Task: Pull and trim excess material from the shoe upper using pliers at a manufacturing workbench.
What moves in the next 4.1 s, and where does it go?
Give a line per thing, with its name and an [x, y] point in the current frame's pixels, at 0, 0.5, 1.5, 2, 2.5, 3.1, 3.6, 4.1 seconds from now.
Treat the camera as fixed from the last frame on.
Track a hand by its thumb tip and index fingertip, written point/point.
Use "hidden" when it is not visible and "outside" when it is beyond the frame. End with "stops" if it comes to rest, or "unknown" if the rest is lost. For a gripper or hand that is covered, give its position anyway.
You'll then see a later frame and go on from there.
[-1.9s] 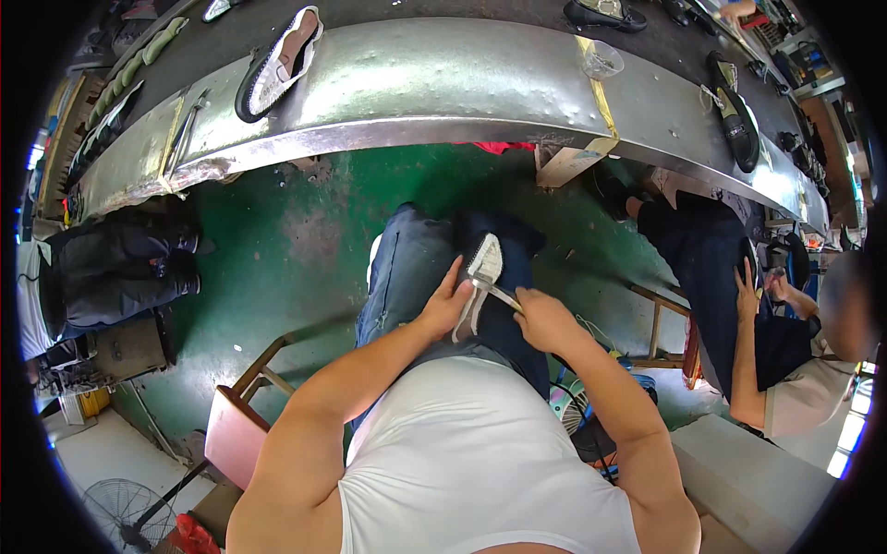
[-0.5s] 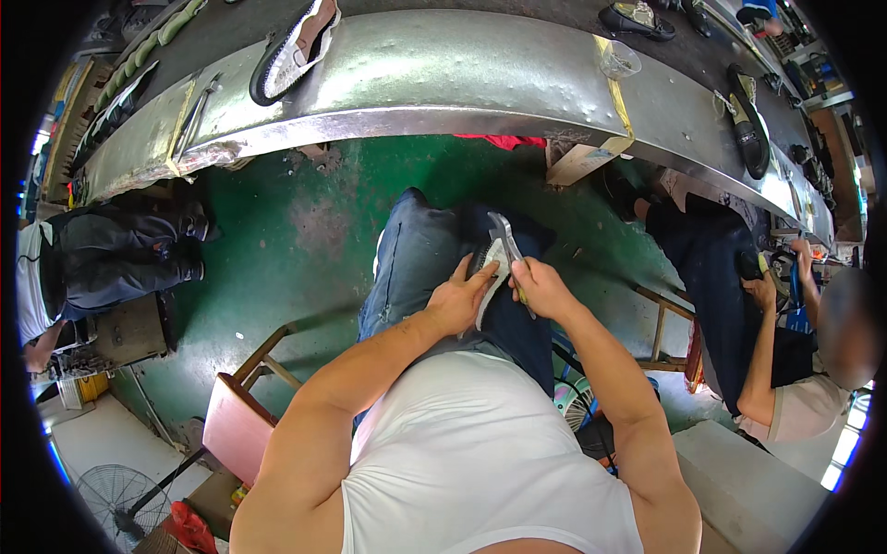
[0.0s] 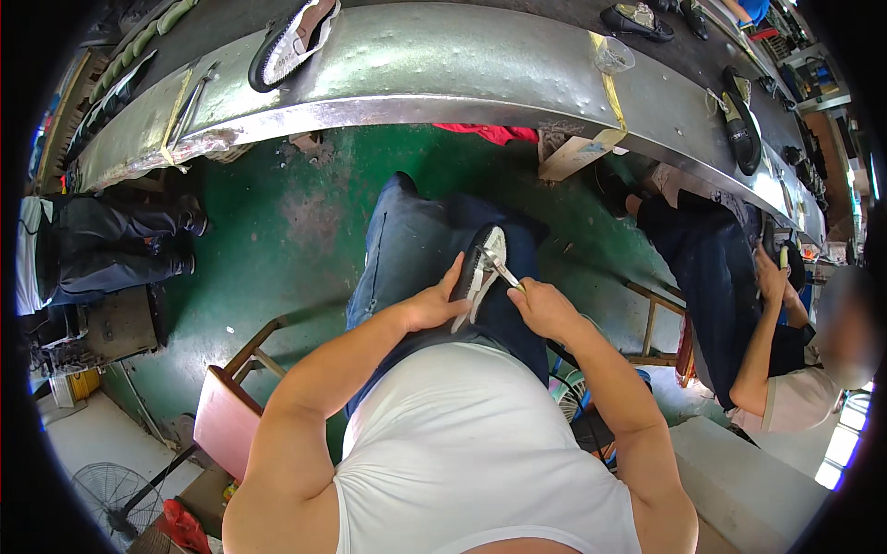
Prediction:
metal lasting pliers: [507, 276] [495, 291] [524, 274] [523, 279] [523, 273] [528, 269] [483, 273] [483, 258]
black loafer on a last: [480, 274] [474, 271] outside outside outside stops
black loafer on a last: [292, 42] [292, 42] [292, 42] [292, 42] [284, 45] [457, 271] stops
left hand: [470, 305]/[457, 251] [466, 321]/[452, 251] outside outside [317, 8]/[301, 6] [456, 236]/[450, 200] [450, 229]/[453, 206] [451, 227]/[457, 205]
right hand: [510, 292]/[523, 295] [503, 304]/[514, 305] [532, 285]/[518, 301] [536, 288]/[519, 306] [536, 284]/[518, 304] [525, 300]/[519, 297] [483, 296]/[473, 295] [482, 277]/[489, 277]

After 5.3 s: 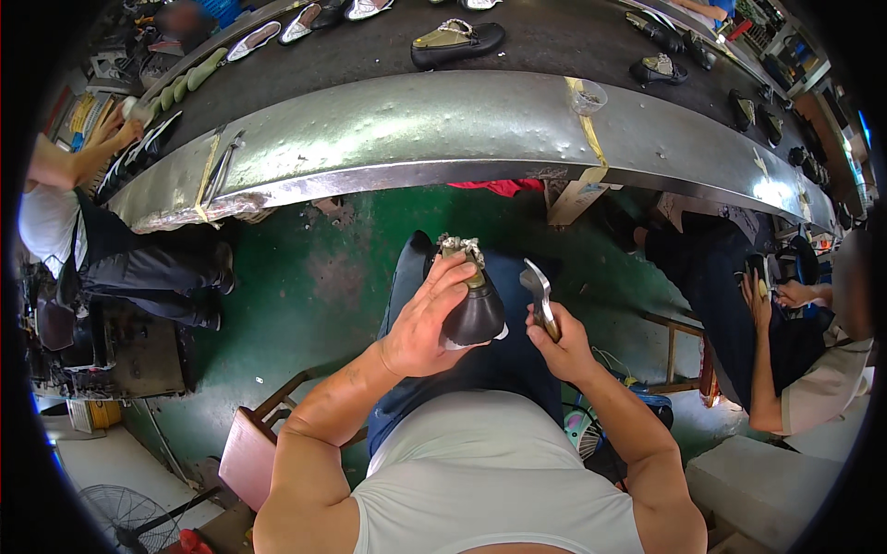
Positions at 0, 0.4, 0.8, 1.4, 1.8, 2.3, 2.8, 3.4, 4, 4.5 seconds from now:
metal lasting pliers: [542, 298] [541, 278] [520, 290] [519, 341] [493, 332] [504, 308] [511, 270] [504, 315] [519, 325] [550, 317]
black loafer on a last: [468, 295] [479, 304] [485, 322] [492, 318] [485, 318] [490, 306] [486, 309] [488, 315] [490, 311] [479, 306]
left hand: [483, 337]/[471, 284] [487, 327]/[471, 267] [475, 321]/[473, 308] [481, 351]/[471, 309] [465, 311]/[483, 309] [470, 302]/[466, 296] [487, 315]/[489, 293] [478, 335]/[460, 310] [475, 353]/[466, 297] [500, 271]/[486, 250]
right hand: [532, 330]/[531, 312] [526, 316]/[526, 300] [502, 330]/[522, 302] [533, 356]/[534, 339] [513, 352]/[521, 342] [516, 329]/[524, 318] [513, 295]/[523, 301] [509, 328]/[519, 348] [523, 345]/[526, 355] [544, 343]/[540, 337]

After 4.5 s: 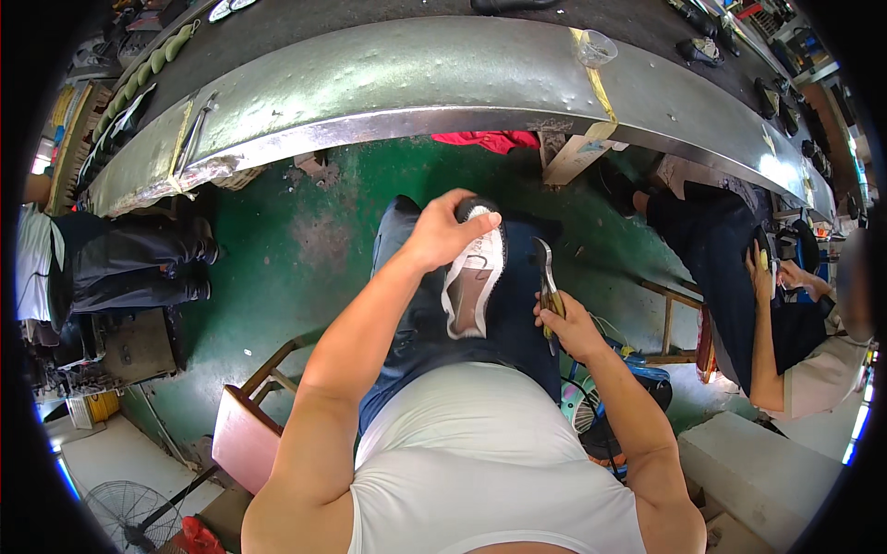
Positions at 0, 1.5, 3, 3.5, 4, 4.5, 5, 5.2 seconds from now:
metal lasting pliers: [549, 281] [513, 295] [523, 311] [518, 336] [508, 314] [567, 251] [673, 92] [665, 90]
black loafer on a last: [474, 270] [489, 282] [495, 284] [494, 279] [490, 282] [487, 285] [503, 242] [499, 66]
left hand: [496, 231]/[480, 208] [490, 253]/[476, 248] [498, 291]/[474, 252] [492, 305]/[457, 260] [491, 340]/[454, 271] [489, 269]/[465, 259] [511, 230]/[501, 206] [513, 49]/[484, 44]
right hand: [543, 309]/[538, 303] [507, 306]/[508, 316] [538, 328]/[543, 328] [532, 352]/[547, 349] [519, 326]/[529, 323] [576, 275]/[575, 281] [675, 108]/[687, 105] [671, 104]/[686, 100]

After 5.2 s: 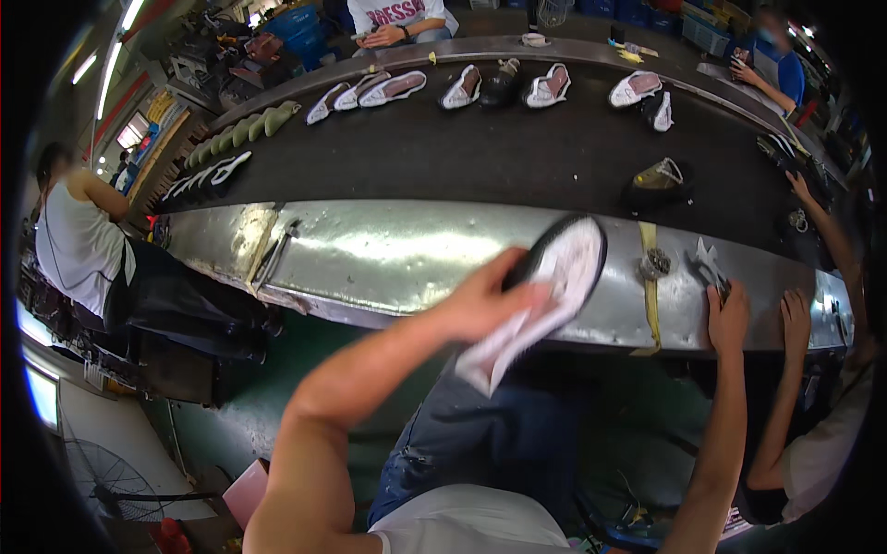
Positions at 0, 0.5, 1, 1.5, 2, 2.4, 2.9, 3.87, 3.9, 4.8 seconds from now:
metal lasting pliers: [714, 273] [712, 285] [717, 295] [711, 285] [628, 367] [559, 418] [537, 408] [505, 463] stops
black loafer on a last: [538, 299] [545, 136] [567, 147] stops
black loafer on a last: [462, 87] [462, 87] [474, 90] [467, 123] [491, 420] [511, 452] [503, 456] [486, 454] stops
left hand: [551, 288]/[535, 256] [574, 154]/[570, 126] [472, 93]/[434, 89] [461, 126]/[457, 138] [477, 450]/[474, 392] [501, 456]/[503, 437] [528, 440]/[526, 407] [485, 433]/[491, 402] stops
right hand: [716, 290]/[733, 281] [716, 303]/[732, 293] [718, 313]/[734, 303] [713, 304]/[728, 294] [613, 393]/[614, 385] [543, 443]/[558, 429] [541, 431]/[549, 418] [504, 483]/[497, 482] [505, 482]/[498, 481] [518, 484]/[522, 472]

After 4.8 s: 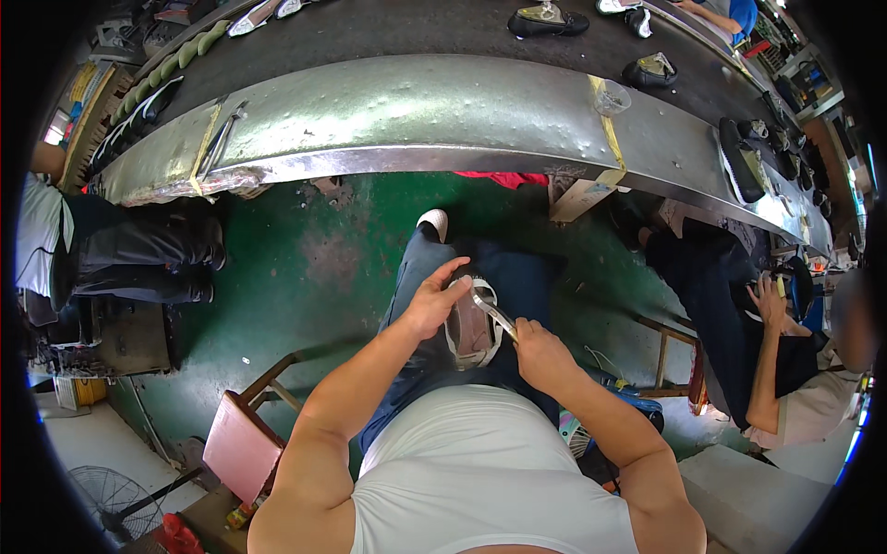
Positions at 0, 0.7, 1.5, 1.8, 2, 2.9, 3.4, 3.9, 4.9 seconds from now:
metal lasting pliers: [498, 316] [547, 287] [540, 324] [514, 343] [505, 336] [527, 306] [515, 285] [513, 324] [524, 333]
black loafer on a last: [473, 321] [487, 287] [502, 314] [502, 312] [500, 315] [498, 305] [495, 308] [497, 308] [486, 317]
left hand: [471, 286]/[466, 259] [492, 319]/[483, 250] [489, 354]/[469, 300] [491, 353]/[468, 305] [477, 323]/[483, 309] [486, 316]/[485, 293] [490, 323]/[499, 299] [492, 342]/[473, 290] [468, 326]/[471, 309]
right hand: [519, 345]/[521, 330] [528, 327]/[532, 305] [538, 349]/[544, 334] [544, 359]/[534, 332] [541, 357]/[536, 341] [539, 325]/[545, 319] [523, 301]/[533, 307] [522, 339]/[531, 346] [538, 364]/[536, 348]

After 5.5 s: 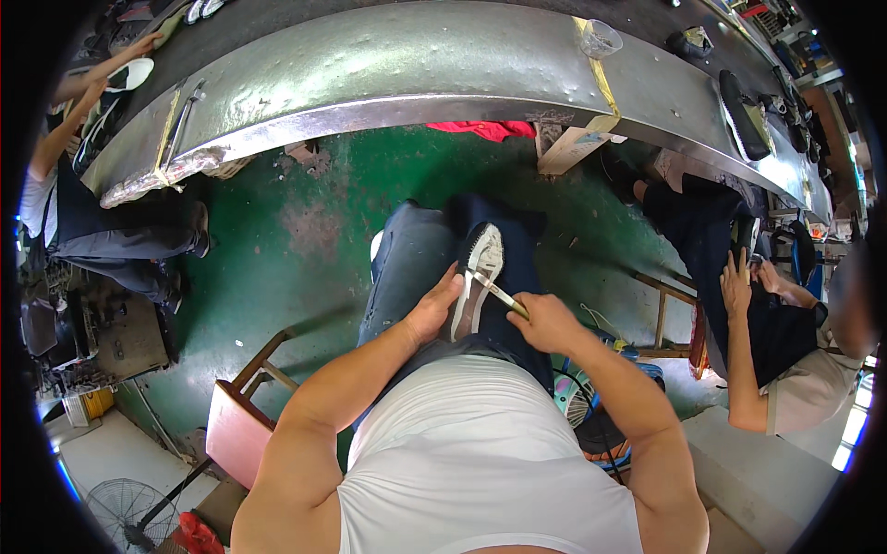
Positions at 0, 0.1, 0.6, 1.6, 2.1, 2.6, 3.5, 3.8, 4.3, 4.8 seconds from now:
metal lasting pliers: [502, 295] [500, 297] [503, 284] [507, 262] [503, 287] [527, 284] [657, 91] [667, 101] [666, 113] [653, 96]
black loafer on a last: [475, 280] [479, 277] [483, 272] [477, 279] [480, 278] [480, 282] outside outside outside outside
left hand: [456, 272]/[465, 263] [467, 274]/[463, 257] [474, 280]/[461, 244] [476, 286]/[486, 261] [478, 304]/[456, 249] [488, 292]/[474, 259] outside outside outside outside
right hand: [509, 317]/[518, 313] [508, 316]/[516, 314] [502, 309]/[501, 311] [509, 268]/[515, 289] [509, 303]/[522, 304] [533, 309]/[537, 311] [663, 106]/[679, 101] [668, 117]/[683, 109] [665, 125]/[682, 119] [656, 114]/[673, 105]

